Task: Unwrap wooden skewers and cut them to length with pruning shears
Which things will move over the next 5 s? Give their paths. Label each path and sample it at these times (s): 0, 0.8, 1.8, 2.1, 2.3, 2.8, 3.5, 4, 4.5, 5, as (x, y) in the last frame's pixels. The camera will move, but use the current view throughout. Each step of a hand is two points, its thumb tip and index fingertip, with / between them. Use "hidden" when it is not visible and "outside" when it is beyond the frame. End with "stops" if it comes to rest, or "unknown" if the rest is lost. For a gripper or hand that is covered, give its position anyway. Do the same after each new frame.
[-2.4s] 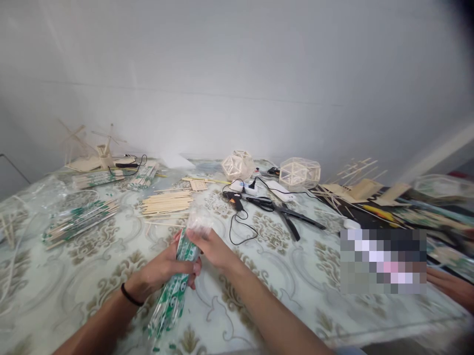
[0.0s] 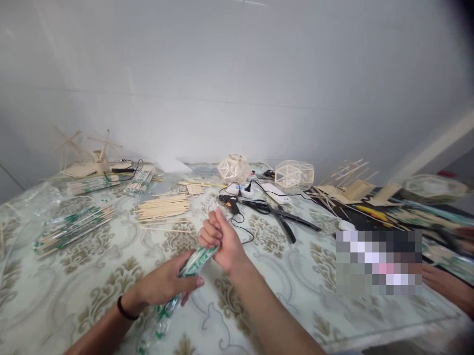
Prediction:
bunch of empty green-printed plastic wrappers: (191, 268) (175, 274) (170, 271) (174, 263) (184, 261) (190, 246) (182, 244) (180, 239) (176, 246) (175, 246)
left hand: (206, 282)/(204, 275) (196, 284)/(190, 288) unknown
right hand: (216, 207)/(219, 228) (217, 206)/(212, 230) (145, 291)/(155, 284) (165, 256)/(167, 260) (180, 238)/(180, 250) (200, 220)/(197, 233) (174, 236)/(174, 238) (176, 242)/(176, 245) (179, 234)/(183, 237) (181, 235)/(180, 240)

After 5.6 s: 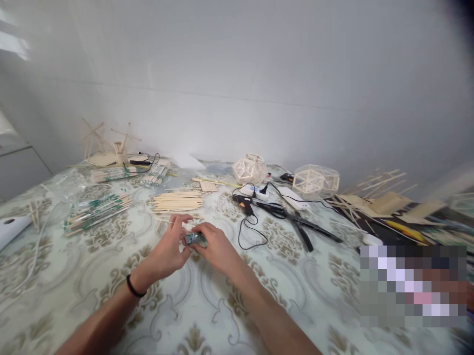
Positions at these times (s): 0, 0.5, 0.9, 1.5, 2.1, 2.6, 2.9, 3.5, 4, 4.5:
bunch of empty green-printed plastic wrappers: (195, 239) (197, 232) (203, 233) (200, 234) (202, 232) (199, 227) (195, 226) (196, 247) (201, 245) (192, 244)
left hand: (186, 246)/(194, 223) (188, 233)/(189, 225) (187, 234)/(183, 241) (185, 237)/(189, 239) (188, 229)/(186, 240) (197, 233)/(195, 227) (193, 231)/(191, 230) (196, 241)/(192, 244) (197, 243)/(199, 241) (190, 241)/(189, 239)
right hand: (194, 245)/(190, 234) (200, 235)/(194, 231) (202, 235)/(198, 218) (208, 239)/(193, 230) (197, 235)/(197, 217) (202, 228)/(202, 217) (200, 229)/(200, 219) (194, 243)/(192, 234) (205, 240)/(202, 237) (196, 245)/(192, 233)

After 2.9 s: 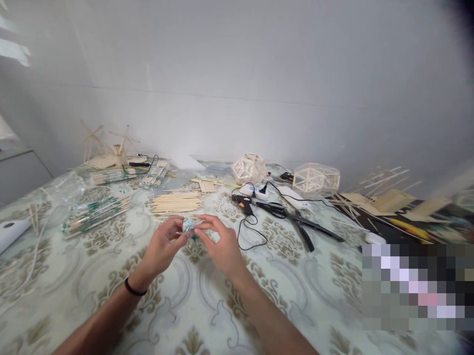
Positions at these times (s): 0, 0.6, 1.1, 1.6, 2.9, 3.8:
bunch of empty green-printed plastic wrappers: (192, 227) (194, 248) (199, 247) (190, 245) (196, 250) (183, 232)
left hand: (190, 232)/(188, 231) (193, 243)/(189, 245) (194, 245)/(196, 242) (187, 243)/(186, 240) (193, 237)/(187, 240) (179, 219)/(172, 227)
right hand: (197, 230)/(197, 220) (191, 244)/(189, 235) (202, 241)/(199, 238) (193, 247)/(188, 234) (195, 239)/(189, 237) (186, 240)/(186, 222)

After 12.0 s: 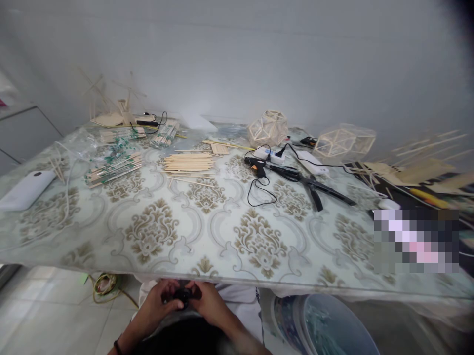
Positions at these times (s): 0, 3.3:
small glossy black device: (182, 294) (185, 305)
left hand: (183, 299)/(179, 292) (189, 321)/(194, 300)
right hand: (189, 302)/(184, 293) (187, 323)/(184, 304)

